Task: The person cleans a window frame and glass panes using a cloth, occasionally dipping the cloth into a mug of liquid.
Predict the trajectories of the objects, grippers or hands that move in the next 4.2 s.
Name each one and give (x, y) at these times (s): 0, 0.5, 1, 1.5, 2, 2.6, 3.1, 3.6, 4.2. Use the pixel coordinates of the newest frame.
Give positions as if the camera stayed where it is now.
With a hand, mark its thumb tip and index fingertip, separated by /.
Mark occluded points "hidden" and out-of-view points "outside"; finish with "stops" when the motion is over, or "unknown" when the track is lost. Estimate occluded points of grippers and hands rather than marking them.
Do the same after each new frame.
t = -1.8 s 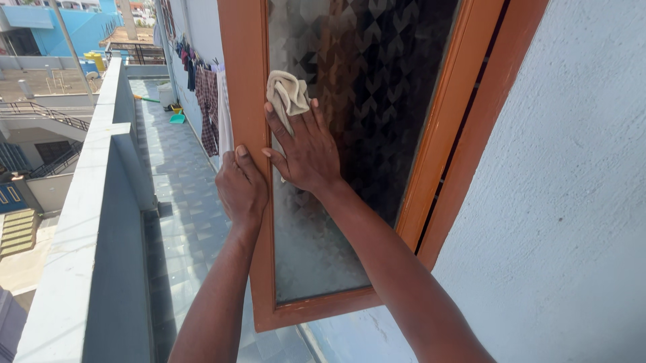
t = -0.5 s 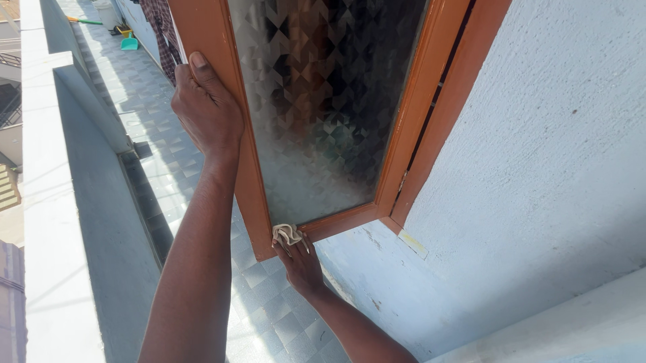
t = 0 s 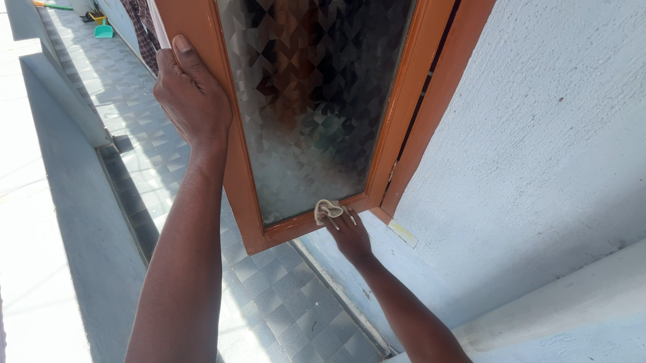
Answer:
beige cleaning cloth: (328, 210) (366, 198) (281, 242) (251, 253) (232, 208) (233, 248) (220, 220) (221, 58) hidden
wood-framed glass window shutter: (308, 96) (313, 100) (306, 101) (293, 92) (320, 101) (330, 115) (325, 102) (335, 67) (301, 17)
left hand: (180, 40)/(195, 70) (182, 49)/(197, 74) (188, 46)/(197, 80) (200, 57)/(202, 96) (217, 180)/(248, 195) (212, 231)/(248, 233) (241, 222)/(260, 239) (266, 199)/(266, 234) outside
right hand: (332, 227)/(322, 215) (340, 221)/(355, 196) (248, 267)/(272, 236) (241, 280)/(239, 257) (240, 224)/(244, 216) (249, 268)/(250, 254) (236, 240)/(243, 231) (243, 108)/(238, 85) outside

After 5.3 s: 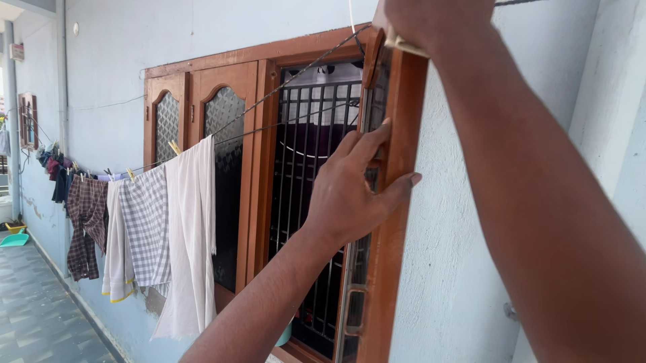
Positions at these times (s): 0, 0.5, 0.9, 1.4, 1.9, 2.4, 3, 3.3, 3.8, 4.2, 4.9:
beige cleaning cloth: hidden hidden (557, 92) (529, 66) (503, 43) (456, 48) (369, 101) (363, 137) (354, 195) (348, 240) (308, 332)
wood-framed glass window shutter: (382, 202) (414, 221) (439, 221) (439, 227) (425, 198) (430, 182) (389, 198) (366, 214) (372, 252) (343, 301) (343, 301)
left hand: (415, 178)/(385, 121) (499, 214)/(495, 152) (463, 235)/(480, 194) (385, 223)/(398, 186) (338, 197)/(346, 169) (331, 169)/(335, 147) (322, 174)/(331, 160) (322, 191)/(325, 190) (320, 281)/(320, 282) (304, 341)/(303, 342) outside

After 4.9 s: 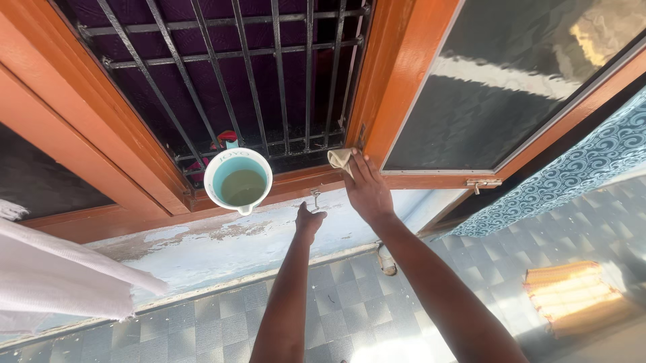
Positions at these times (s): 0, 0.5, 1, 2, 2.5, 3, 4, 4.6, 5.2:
beige cleaning cloth: (340, 159) (325, 173) (380, 196) (338, 196) (330, 162) (322, 166) (308, 172) (314, 174) (293, 162)
metal window stay hook: (316, 204) (314, 198) (330, 196) (320, 191) (309, 204) stops
left hand: (325, 214)/(304, 203) (328, 204)/(324, 210) (341, 191)/(345, 200) (326, 189)/(328, 195) (305, 163)/(301, 169) (288, 162)/(281, 151) (278, 228)/(277, 219) (284, 232)/(281, 224) (297, 224)/(294, 208)
right hand: (348, 181)/(348, 170) (334, 198)/(328, 179) (388, 200)/(386, 188) (342, 196)/(352, 190) (328, 172)/(323, 157) (298, 202)/(293, 181) (318, 193)/(313, 179) (323, 197)/(315, 183) (297, 158)/(311, 161)

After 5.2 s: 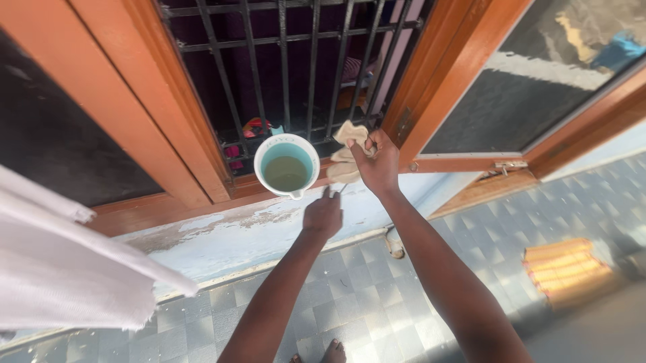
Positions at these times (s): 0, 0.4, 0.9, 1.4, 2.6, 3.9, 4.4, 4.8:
beige cleaning cloth: (348, 146) (290, 122) (278, 181) (284, 170) (280, 160) (280, 181) (278, 153) (290, 154)
left hand: (341, 210)/(336, 194) (317, 191)/(311, 189) (253, 171)/(250, 166) (260, 166)/(260, 157) (272, 169)/(271, 148) (265, 149)/(259, 144) (279, 176)/(272, 140) (275, 171)/(275, 147)
right hand: (353, 142)/(367, 146) (305, 121)/(296, 110) (281, 181)/(280, 174) (295, 160)/(286, 157) (278, 141)/(279, 141) (286, 181)/(284, 168) (287, 139)/(280, 135) (311, 151)/(298, 133)

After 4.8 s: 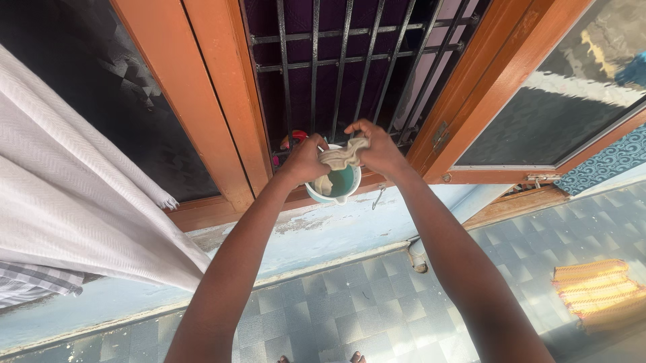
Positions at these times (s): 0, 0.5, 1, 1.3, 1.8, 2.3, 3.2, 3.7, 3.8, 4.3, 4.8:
beige cleaning cloth: (340, 157) (332, 164) (332, 158) (328, 157) (321, 155) (329, 162) (323, 146) (335, 159) (331, 161) (325, 160) (324, 158)
left hand: (326, 172)/(324, 151) (335, 164)/(334, 135) (318, 177)/(345, 143) (326, 157)/(322, 156) (319, 157)/(312, 163) (335, 158)/(323, 152) (322, 140)/(311, 152) (311, 156)/(345, 139) (315, 157)/(317, 150) (310, 170)/(309, 165) (313, 174)/(315, 169)
right hand: (362, 154)/(349, 137) (320, 191)/(332, 138) (328, 171)/(327, 161) (324, 175)/(324, 163) (326, 170)/(330, 153) (321, 173)/(321, 172) (322, 169)/(331, 153) (324, 164)/(329, 167) (323, 171)/(328, 173) (333, 166)/(330, 145) (330, 156)/(332, 149)

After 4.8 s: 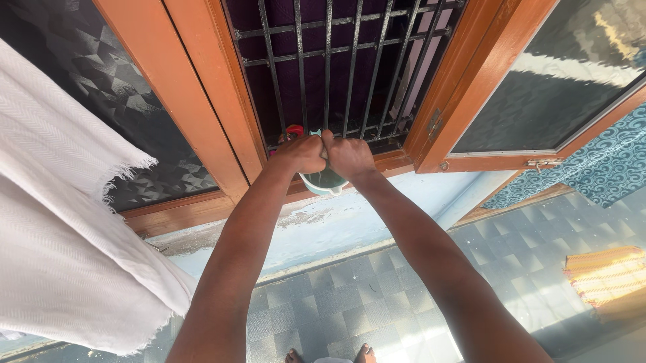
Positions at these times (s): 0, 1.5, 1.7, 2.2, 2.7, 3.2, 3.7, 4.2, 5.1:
beige cleaning cloth: (324, 151) (351, 127) (365, 130) (368, 159) (371, 163) (354, 171) (362, 163) (355, 162) (353, 171)
left hand: (313, 167)/(315, 162) (346, 121)/(341, 107) (359, 121)/(361, 119) (385, 112)/(381, 116) (348, 141)/(347, 134) (297, 149)/(294, 147) (291, 163)/(278, 159) (290, 166)/(283, 169) (288, 160)/(281, 168)
right hand: (330, 148)/(332, 142) (366, 131)/(361, 124) (392, 129)/(388, 126) (373, 139)/(378, 137) (393, 144)/(383, 145) (325, 187)/(326, 169) (364, 169)/(363, 163) (358, 178)/(351, 168) (335, 185)/(323, 180)

